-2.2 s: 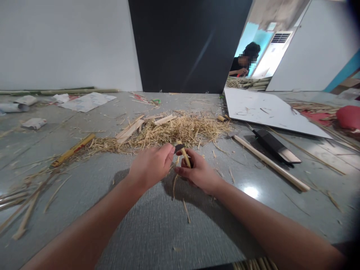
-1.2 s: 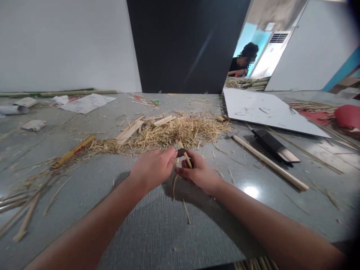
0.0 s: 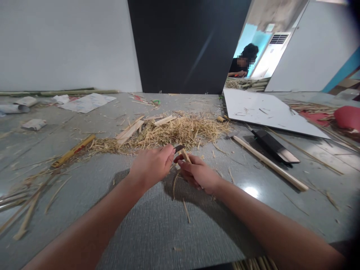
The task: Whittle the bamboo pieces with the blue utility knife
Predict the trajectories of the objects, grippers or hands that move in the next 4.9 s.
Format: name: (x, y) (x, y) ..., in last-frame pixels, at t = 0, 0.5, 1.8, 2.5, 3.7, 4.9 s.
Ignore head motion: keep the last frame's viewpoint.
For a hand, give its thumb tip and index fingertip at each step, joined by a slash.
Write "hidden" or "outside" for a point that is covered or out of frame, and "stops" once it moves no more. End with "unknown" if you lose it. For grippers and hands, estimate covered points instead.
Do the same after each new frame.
blue utility knife: (175, 149) (178, 151) (177, 149) (178, 151) (180, 154) (171, 162)
left hand: (173, 153)/(168, 157) (174, 154)/(169, 158) (174, 153)/(169, 158) (175, 154)/(170, 159) (175, 156)/(172, 160) (177, 163)/(175, 166)

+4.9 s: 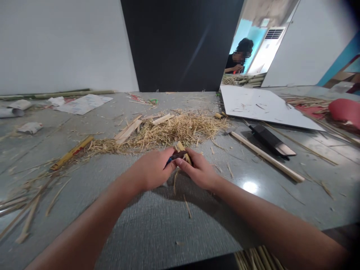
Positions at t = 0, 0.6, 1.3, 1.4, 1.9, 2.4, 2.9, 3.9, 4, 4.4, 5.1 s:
blue utility knife: (170, 160) (171, 165) (177, 165) (177, 165) (177, 164) (178, 161) (178, 162) (172, 156) (172, 156) (173, 162) (173, 161)
short flat bamboo piece: (184, 154) (185, 155) (184, 157) (183, 157) (183, 156) (183, 153) (183, 154) (188, 149) (187, 148) (189, 147) (186, 146)
left hand: (176, 161)/(174, 164) (175, 167)/(176, 166) (177, 171)/(172, 176) (177, 170)/(172, 174) (179, 168)/(175, 171) (178, 166)/(175, 169) (181, 168)/(176, 172) (172, 166)/(177, 155) (171, 164)/(177, 157) (177, 165)/(179, 158) (178, 162)/(179, 152)
right hand: (176, 160)/(179, 162) (173, 167)/(183, 165) (172, 168)/(185, 167) (173, 168)/(186, 167) (173, 166)/(184, 169) (175, 163)/(185, 162) (173, 165)/(181, 168) (176, 164)/(177, 154) (176, 161)/(178, 154) (179, 154)/(178, 147) (181, 156)/(179, 151)

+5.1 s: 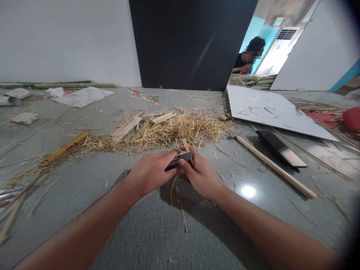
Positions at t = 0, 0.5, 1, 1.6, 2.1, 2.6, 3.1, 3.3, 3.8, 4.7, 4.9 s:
blue utility knife: (172, 164) (173, 163) (172, 163) (172, 161) (172, 161) (173, 161) (172, 159) (173, 159) (172, 160) (174, 155) (173, 150)
left hand: (177, 167)/(179, 155) (177, 167)/(175, 161) (177, 166)/(174, 162) (176, 163)/(175, 151) (177, 165)/(177, 152) (177, 165)/(178, 152) (173, 164)/(172, 156) (175, 163)/(172, 152) (173, 163)/(173, 156) (173, 160)/(178, 149) (173, 157)/(172, 149)
right hand: (181, 160)/(179, 155) (181, 160)/(184, 164) (180, 159)/(183, 164) (179, 159)/(181, 166) (180, 157)/(177, 155) (180, 157)/(180, 158) (176, 163)/(183, 163) (177, 163)/(184, 163) (176, 164)/(178, 166) (184, 162)/(181, 159) (181, 160)/(178, 153)

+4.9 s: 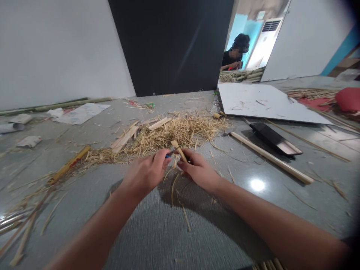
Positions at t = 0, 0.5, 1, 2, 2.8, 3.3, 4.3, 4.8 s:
blue utility knife: (169, 154) (168, 155) (168, 156) (176, 154) (176, 154) (173, 155) (166, 156) (164, 163)
short flat bamboo piece: (181, 153) (180, 162) (181, 161) (184, 160) (184, 156) (183, 157) (187, 165) (182, 162)
left hand: (170, 161)/(168, 153) (169, 159)/(167, 155) (170, 160)/(164, 161) (175, 160)/(168, 163) (176, 159)/(168, 162) (174, 160)/(169, 160) (170, 160)/(170, 149) (181, 168)/(176, 148)
right hand: (177, 162)/(174, 156) (173, 164)/(172, 164) (172, 165)/(174, 165) (179, 171)/(177, 169) (184, 167)/(182, 165) (177, 167)/(177, 164) (182, 153)/(177, 165) unknown

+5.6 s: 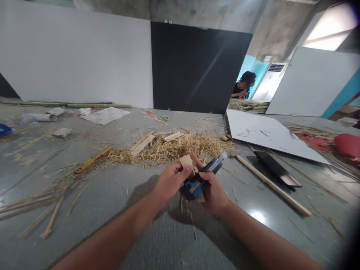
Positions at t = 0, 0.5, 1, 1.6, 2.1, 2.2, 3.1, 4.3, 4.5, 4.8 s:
blue utility knife: (202, 180) (194, 162) (190, 174) (190, 173) (189, 173) (189, 173) (191, 169) (199, 170) stops
short flat bamboo piece: (189, 167) (174, 167) (176, 167) (174, 166) (173, 166) (173, 166) (175, 165) (179, 171) (179, 171) (179, 168)
left hand: (191, 164)/(192, 170) (180, 160)/(177, 157) (185, 169)/(182, 164) (185, 171)/(179, 166) (184, 170)/(177, 165) (184, 170)/(177, 165) (185, 170)/(180, 164) (183, 168)/(183, 171) stops
right hand: (198, 173)/(187, 159) (191, 166)/(189, 156) (189, 179)/(185, 169) (190, 179)/(189, 167) (189, 178)/(189, 166) (189, 178)/(189, 166) (190, 173)/(192, 169) (195, 173)/(198, 174) stops

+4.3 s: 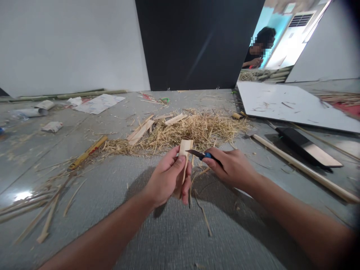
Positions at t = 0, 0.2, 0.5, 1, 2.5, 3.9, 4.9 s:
blue utility knife: (209, 157) (209, 156) (208, 156) (204, 158) (199, 162) (202, 159) (203, 163)
short flat bamboo piece: (184, 160) (184, 160) (183, 157) (181, 154) (180, 157) (180, 153) (182, 158)
left hand: (189, 156)/(189, 160) (187, 156)/(189, 160) (187, 155)/(189, 160) (187, 157)/(186, 165) (192, 163)/(187, 148) (194, 158)/(189, 149) (194, 163)/(190, 151)
right hand: (205, 161)/(208, 161) (205, 161)/(208, 161) (203, 161)/(209, 162) (199, 163)/(206, 162) (198, 169)/(197, 157) (199, 166)/(201, 155) (201, 172)/(200, 158)

